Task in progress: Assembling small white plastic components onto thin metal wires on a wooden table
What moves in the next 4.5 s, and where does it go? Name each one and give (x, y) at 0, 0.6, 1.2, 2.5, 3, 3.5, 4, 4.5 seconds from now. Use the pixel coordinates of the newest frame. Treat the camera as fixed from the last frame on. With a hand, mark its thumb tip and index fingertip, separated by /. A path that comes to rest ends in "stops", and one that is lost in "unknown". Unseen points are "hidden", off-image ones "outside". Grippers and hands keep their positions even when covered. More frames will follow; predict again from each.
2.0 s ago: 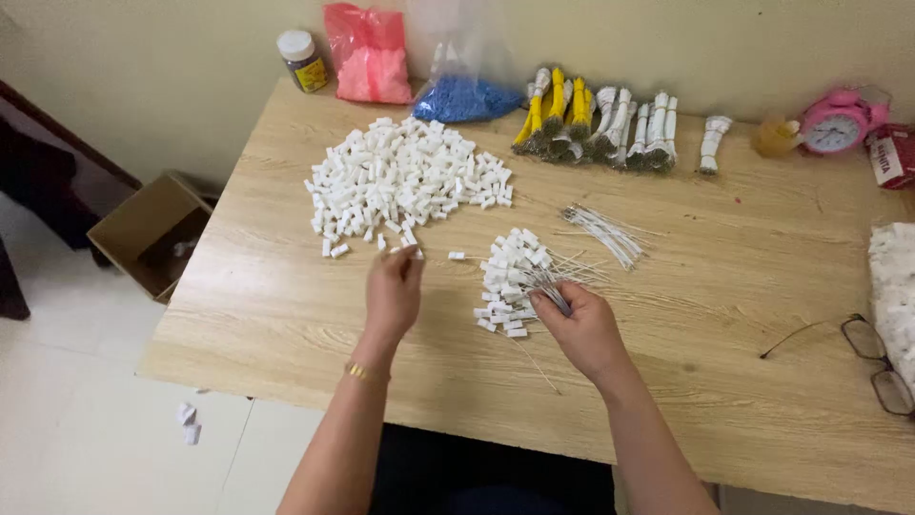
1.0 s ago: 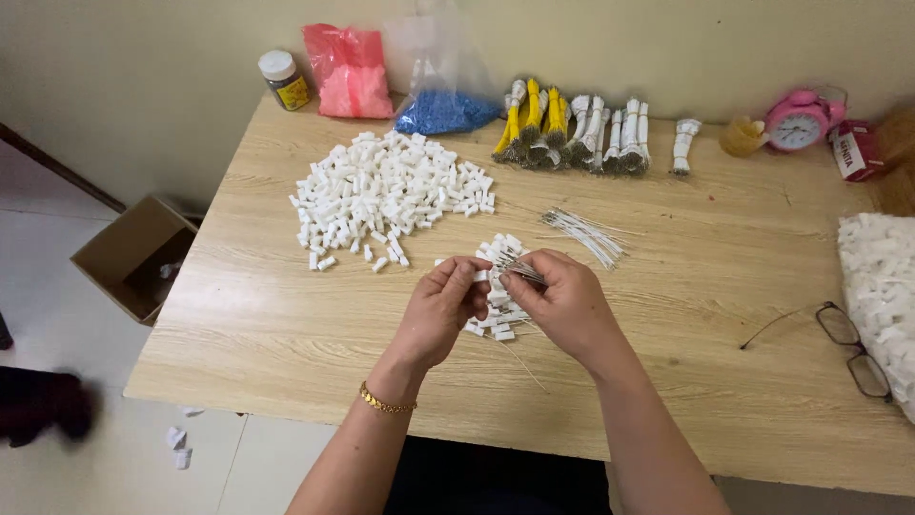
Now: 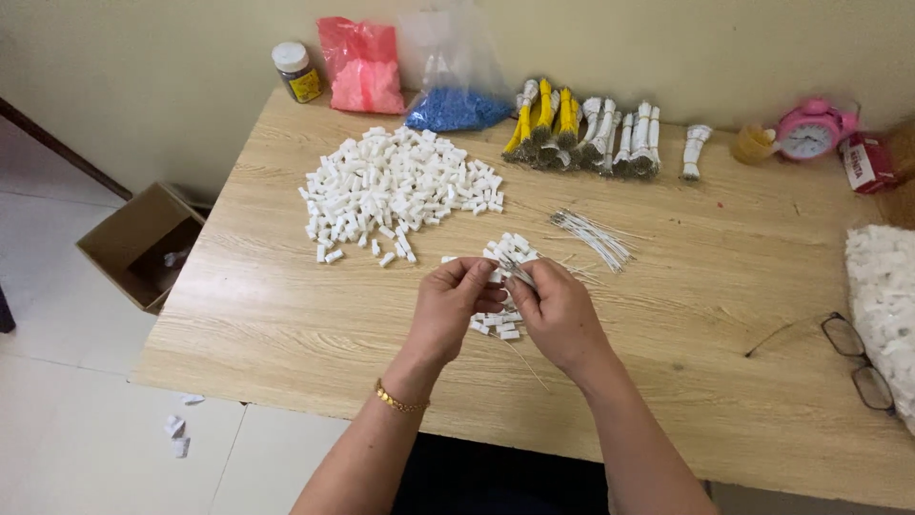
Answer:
bunch of thin metal-tipped wires: (520, 275) (520, 267) (554, 251) (530, 284) (542, 277) (542, 282) (541, 278) (530, 277)
small white plastic connector: hidden (404, 251) hidden (503, 284) (504, 291) (497, 280) (502, 278) (503, 290)
left hand: (486, 263)/(495, 268) (423, 252)/(406, 245) (407, 250)/(399, 250) (499, 288)/(500, 276) (499, 283)/(501, 283) (493, 284)/(495, 270) stops
right hand: (511, 283)/(515, 283) (518, 275)/(522, 278) (548, 246)/(538, 253) (517, 283)/(515, 290) (530, 276)/(525, 291) (523, 285)/(522, 283) (530, 283)/(529, 290) (524, 278)/(520, 289)

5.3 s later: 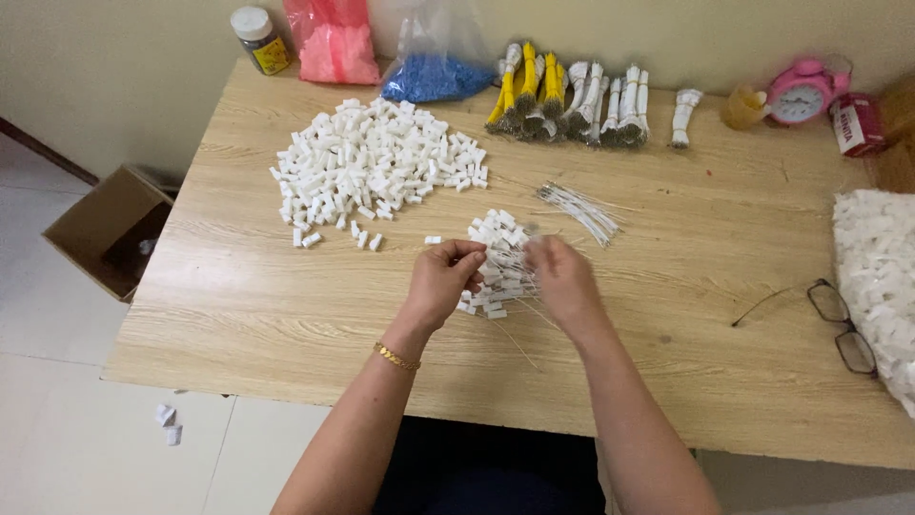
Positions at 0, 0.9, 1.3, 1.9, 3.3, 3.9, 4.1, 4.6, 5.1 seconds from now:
bunch of thin metal-tipped wires: (535, 255) (522, 261) (520, 266) (529, 258) (513, 257) stops
right hand: (533, 243)/(528, 256) (507, 269)/(504, 265) (508, 272)/(501, 268) (506, 264)/(507, 260) (509, 263)/(511, 277) (507, 280)/(508, 276) (512, 276)/(508, 273) (508, 281)/(503, 279) (504, 268)/(503, 270)

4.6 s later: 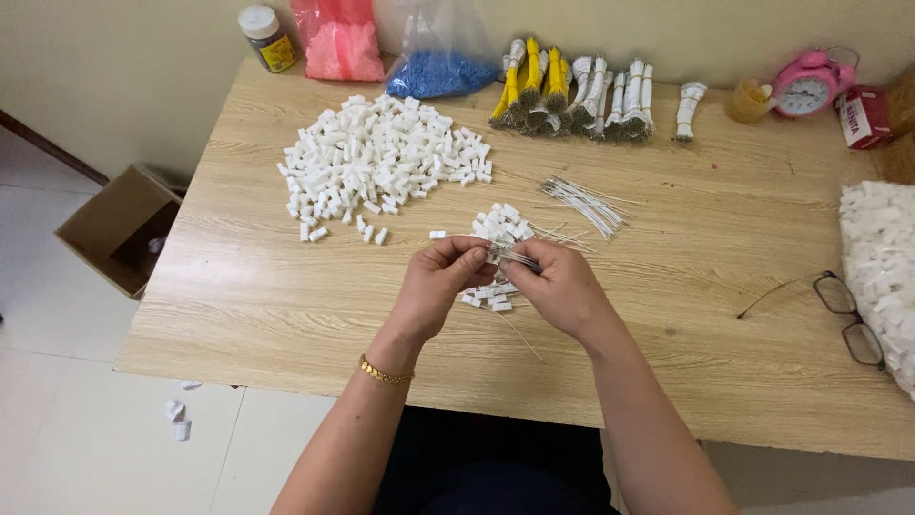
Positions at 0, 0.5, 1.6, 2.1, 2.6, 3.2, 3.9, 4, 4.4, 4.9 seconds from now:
bunch of thin metal-tipped wires: (518, 257) (518, 253) (519, 252) (520, 256) (519, 259) (519, 258) (517, 261) (517, 261) (517, 242) (536, 224)
left hand: (482, 252)/(487, 247) (485, 244)/(489, 242) (480, 242)/(484, 243) (483, 245)/(487, 246) (485, 248)/(487, 249) (485, 248)/(487, 249) (488, 253)/(491, 250) (489, 252)/(491, 250) (467, 239)/(460, 220) (386, 249)/(384, 245)
right hand: (511, 272)/(506, 270) (508, 259)/(507, 261) (515, 261)/(511, 253) (514, 267)/(513, 258) (509, 266)/(513, 260) (507, 266)/(516, 262) (504, 267)/(511, 264) (504, 267)/(509, 263) (512, 255)/(511, 249) (531, 234)/(531, 238)

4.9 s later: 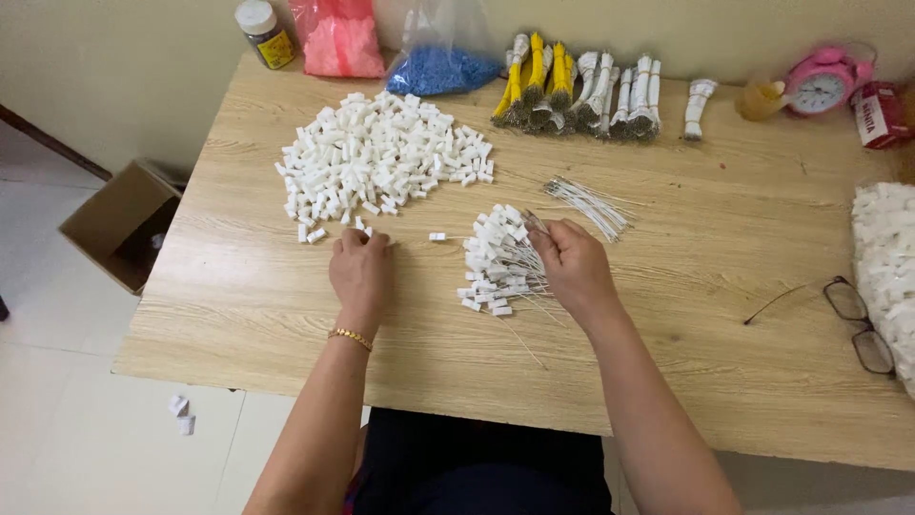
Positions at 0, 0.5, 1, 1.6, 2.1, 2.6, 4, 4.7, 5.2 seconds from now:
bunch of thin metal-tipped wires: (538, 227) (516, 252) (536, 249) (528, 252) (534, 250) (527, 252) (524, 245) (527, 249) (534, 255)
small white plastic connector: (383, 239) (497, 257) (504, 258) (500, 258) (495, 249) (488, 251) hidden hidden hidden
small white plastic connector: (369, 232) (369, 232) (369, 232) (369, 232) (369, 232) (369, 232) (367, 232) (438, 244) (508, 256)
left hand: (386, 249)/(384, 245) (498, 257)/(501, 249) (496, 251)/(501, 250) (494, 248)/(499, 248) (487, 252)/(490, 238) (488, 253)/(489, 234) (379, 236)/(367, 225) (462, 248)/(465, 230) (506, 250)/(507, 250)
right hand: (533, 238)/(533, 241) (522, 250)/(517, 257) (525, 253)/(522, 256) (511, 260)/(514, 242) (520, 254)/(519, 255) (517, 260)/(515, 258) (518, 249)/(516, 249) (516, 254)/(512, 254) (515, 261)/(517, 255)

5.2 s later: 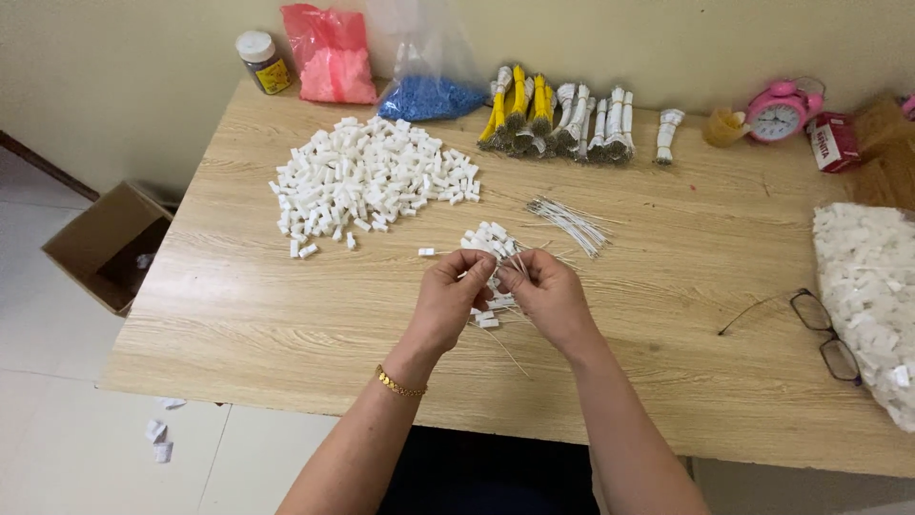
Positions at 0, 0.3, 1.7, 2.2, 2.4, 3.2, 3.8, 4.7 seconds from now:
bunch of thin metal-tipped wires: (518, 266) (513, 264) (513, 266) (511, 265) (512, 264) (502, 268) (497, 269) (504, 258)
small white plastic connector: (493, 266) (491, 267) (475, 257) (480, 260) (479, 257) (478, 261) hidden hidden
left hand: (492, 262)/(492, 263) (488, 262)/(492, 262) (465, 252)/(471, 239) (470, 260)/(475, 242) (470, 258)/(476, 240) (475, 259)/(481, 244) (444, 252)/(437, 237) (456, 255)/(453, 240)

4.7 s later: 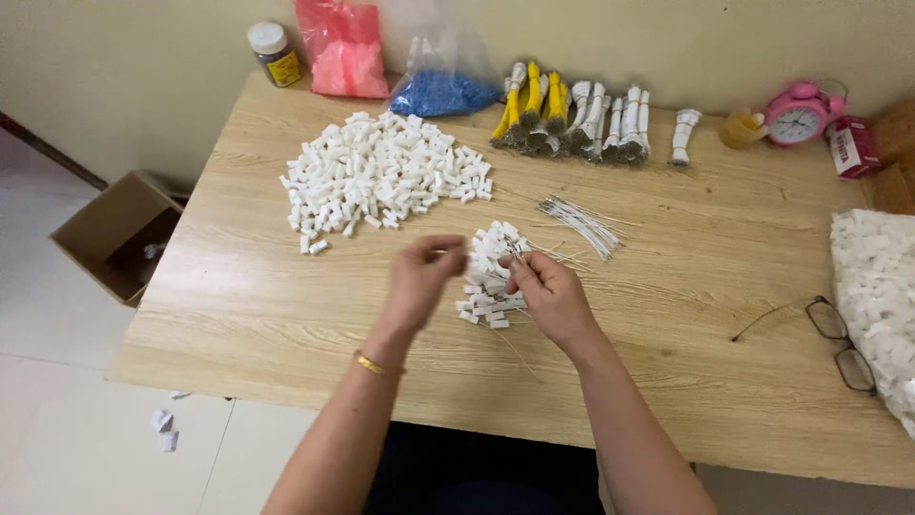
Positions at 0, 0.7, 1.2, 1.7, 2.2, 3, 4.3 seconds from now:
bunch of thin metal-tipped wires: (518, 259) (536, 272) (534, 275) (530, 267) (521, 272) (532, 240) (539, 250)
left hand: (468, 254)/(465, 240) (502, 266)/(502, 265) (483, 267)/(493, 254) (484, 264)/(491, 258) (489, 270)/(492, 266) (393, 230)/(392, 229) (482, 240)/(493, 240)
right hand: (515, 263)/(502, 266) (515, 274)/(515, 273) (522, 273)/(519, 279) (521, 271)/(518, 278) (514, 273)/(513, 285) (528, 248)/(524, 234) (525, 256)/(526, 257)

